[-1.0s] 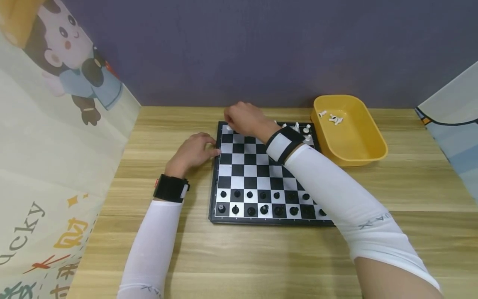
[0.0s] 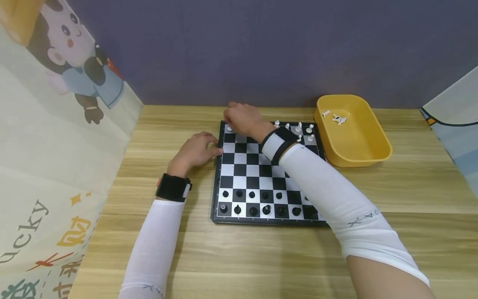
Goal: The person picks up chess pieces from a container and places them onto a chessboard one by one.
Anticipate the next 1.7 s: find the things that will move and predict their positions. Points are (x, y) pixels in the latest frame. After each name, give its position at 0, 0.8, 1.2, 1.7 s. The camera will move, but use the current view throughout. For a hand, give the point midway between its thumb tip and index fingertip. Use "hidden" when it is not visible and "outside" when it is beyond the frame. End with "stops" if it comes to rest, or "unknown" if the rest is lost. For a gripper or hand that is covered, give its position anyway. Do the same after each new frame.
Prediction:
right hand: (230, 124) (231, 124) (231, 122) (242, 127)

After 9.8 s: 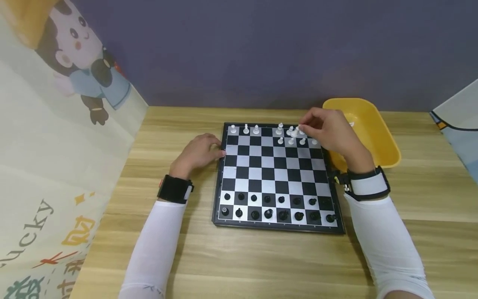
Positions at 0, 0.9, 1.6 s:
white chess queen: (296, 132) (284, 133) (273, 128)
right hand: (303, 125) (290, 127) (277, 124)

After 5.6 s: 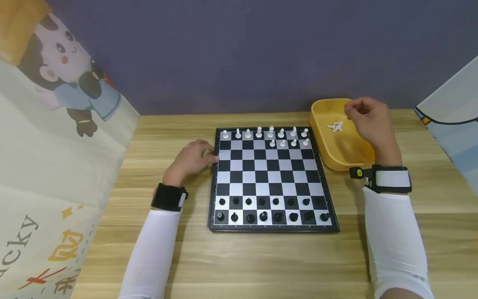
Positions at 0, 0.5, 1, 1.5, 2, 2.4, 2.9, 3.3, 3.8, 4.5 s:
white chess pawn: hidden hidden (335, 132) (332, 139) (332, 138) (331, 135) (335, 125) (336, 121) (330, 117) (300, 129)
right hand: (352, 106) (337, 122) (334, 130) (337, 139) (335, 137) (335, 135) (337, 125) (338, 122) (333, 118) (306, 126)

